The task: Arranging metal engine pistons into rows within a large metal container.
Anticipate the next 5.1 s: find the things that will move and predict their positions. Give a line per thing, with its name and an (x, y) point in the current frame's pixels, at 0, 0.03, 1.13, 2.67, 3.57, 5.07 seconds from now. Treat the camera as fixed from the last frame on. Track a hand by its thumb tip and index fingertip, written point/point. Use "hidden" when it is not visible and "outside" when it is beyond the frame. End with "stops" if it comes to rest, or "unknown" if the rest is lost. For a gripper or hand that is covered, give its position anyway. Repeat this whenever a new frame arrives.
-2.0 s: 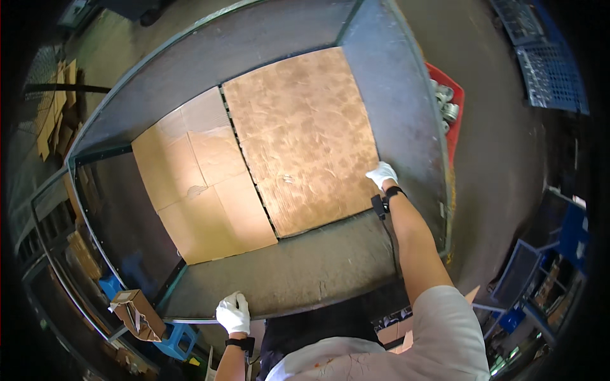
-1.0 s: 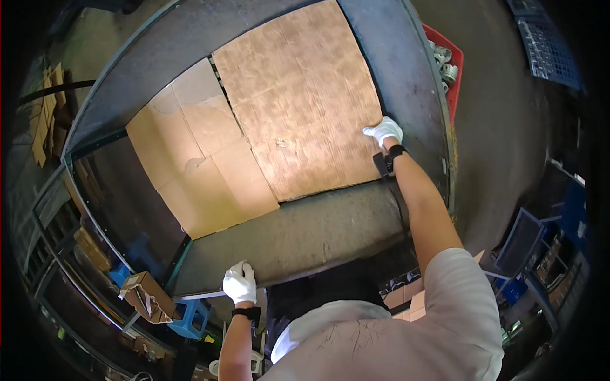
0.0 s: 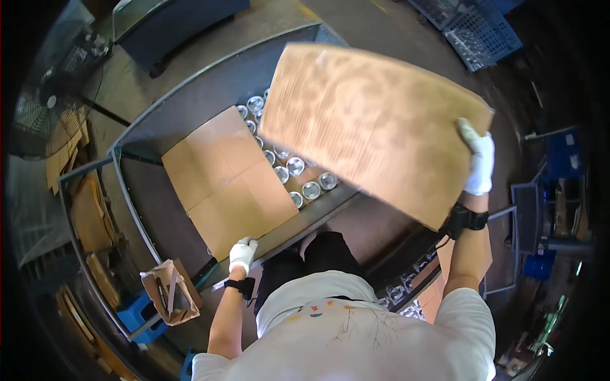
stained brown cardboard sheet: (374, 129) (389, 125) (507, 324) outside outside (399, 373)
plain flattened cardboard with offset flaps: (469, 255) (469, 255) (469, 255) (469, 255) (444, 240) (424, 247)
right hand: (462, 126)/(457, 116) (478, 131)/(474, 120) (497, 380)/(503, 372) outside outside outside

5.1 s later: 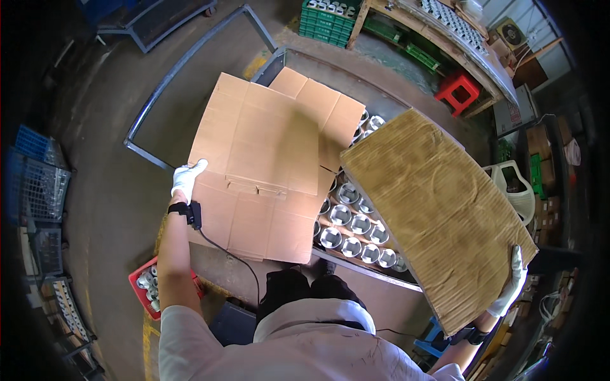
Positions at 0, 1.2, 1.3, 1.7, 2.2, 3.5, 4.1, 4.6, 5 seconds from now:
stained brown cardboard sheet: (438, 214) (497, 212) (498, 210) (494, 203) (468, 150) (289, 157) (294, 151) (311, 149) (360, 113)
plain flattened cardboard with offset flaps: (259, 171) (134, 223) (138, 221) (136, 202) (129, 208) (124, 251) (135, 242) (137, 256) (125, 232)
left hand: (205, 163)/(200, 171) (105, 321)/(100, 317) (108, 324)/(106, 321) (113, 327)/(107, 320) (99, 328)/(98, 323) (90, 331)/(82, 321) (93, 330)/(91, 318) (111, 340)/(108, 337) (95, 343)/(88, 332)
right hand: (520, 252)/(513, 244) (511, 256)/(529, 243) (515, 253)/(530, 243) (520, 241)/(521, 233) (503, 186)/(506, 172) (322, 196)/(332, 201) (319, 200)/(322, 202) (342, 172)/(342, 164) (436, 128)/(433, 118)

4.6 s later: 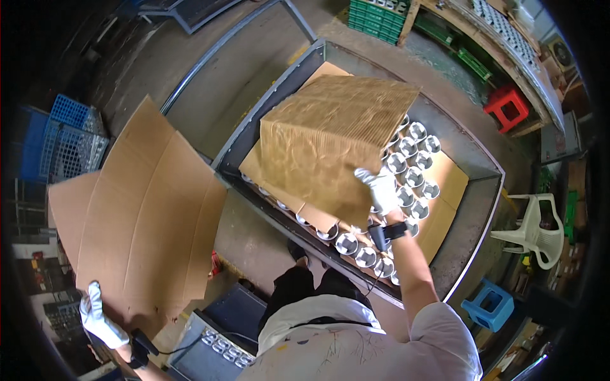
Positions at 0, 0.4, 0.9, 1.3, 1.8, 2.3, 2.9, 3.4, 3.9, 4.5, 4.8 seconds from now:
stained brown cardboard sheet: (332, 143) (379, 101) (309, 79) (245, 189) (252, 202) (240, 207) (225, 222) (222, 221) (220, 222) (225, 215) (221, 219)
plain flattened cardboard with offset flaps: (143, 224) (133, 207) (235, 236) (253, 295) (187, 235) (167, 239) (285, 277) (281, 280) stops
creased tan cardboard sheet with slits: (286, 198) (286, 198) (286, 198) (286, 198) (286, 198) (286, 198) (324, 144) (332, 145) (332, 149) (336, 147) (333, 142)
left hand: (93, 291)/(92, 288) (76, 289)/(74, 279) (176, 257)/(175, 256) (201, 271)/(206, 261) (193, 275)/(202, 261) (194, 282)/(199, 276) (162, 283)/(169, 281) (158, 280)/(165, 280) (158, 283)/(163, 283) (156, 285)/(163, 284) (159, 281)/(168, 279)
right hand: (362, 173)/(364, 164) (471, 133)/(469, 121) (463, 122)/(465, 94) (322, 216)/(319, 208) (315, 232)/(314, 225) (324, 223)/(329, 233) (331, 207)/(332, 210) (332, 207)/(335, 213) (330, 210)/(332, 214) (325, 217)/(329, 221) (328, 217)/(332, 221)

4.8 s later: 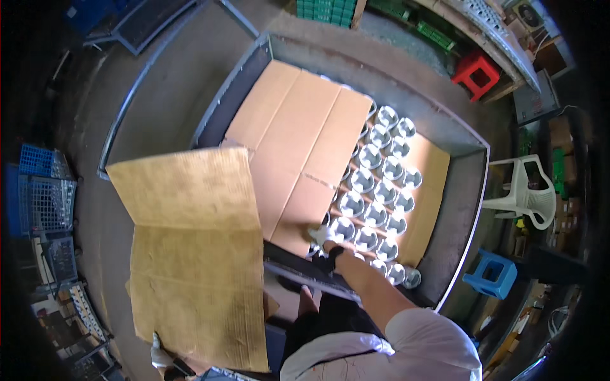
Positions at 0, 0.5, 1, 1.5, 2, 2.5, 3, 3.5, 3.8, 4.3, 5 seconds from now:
stained brown cardboard sheet: (195, 257) (190, 264) (194, 260) (201, 245) (196, 246) (219, 258) (221, 209) (295, 57) (312, 77) (312, 77) hidden
plain flattened cardboard with offset flaps: (271, 305) (268, 309) (271, 308) (131, 277) (122, 273) (138, 268) (102, 249) (305, 161) (297, 153) (297, 153) hidden
creased tan cardboard sheet with slits: (295, 152) (281, 156) (285, 153) (290, 148) (290, 148) (290, 148) (290, 148) (290, 148) (290, 148) (290, 148) hidden
left hand: (152, 334)/(161, 328) (151, 342)/(163, 344) (162, 340)/(157, 337) (159, 325)/(169, 318) (153, 327)/(150, 318) (167, 324)/(171, 315) (166, 321)/(160, 307) (232, 303)/(232, 285) (244, 355)/(243, 345) outside outside/(322, 378)
right hand: (306, 230)/(311, 232) (297, 230)/(298, 232) (303, 228)/(311, 235) (261, 242)/(260, 234) (257, 252)/(252, 247) (266, 295)/(265, 288) (298, 277)/(289, 269) (342, 116)/(332, 112) (306, 178)/(302, 181) (282, 231)/(279, 226) outside

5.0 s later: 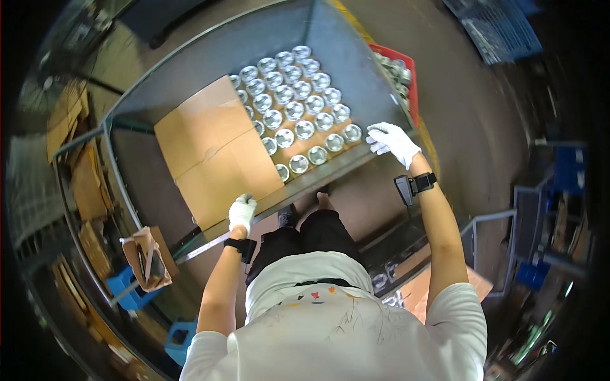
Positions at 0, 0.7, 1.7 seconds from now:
left hand: (251, 200)/(248, 197) (254, 202)/(254, 207) (260, 200)/(260, 202)
right hand: (372, 132)/(368, 132) (346, 134)/(350, 134) (250, 126)/(255, 129)

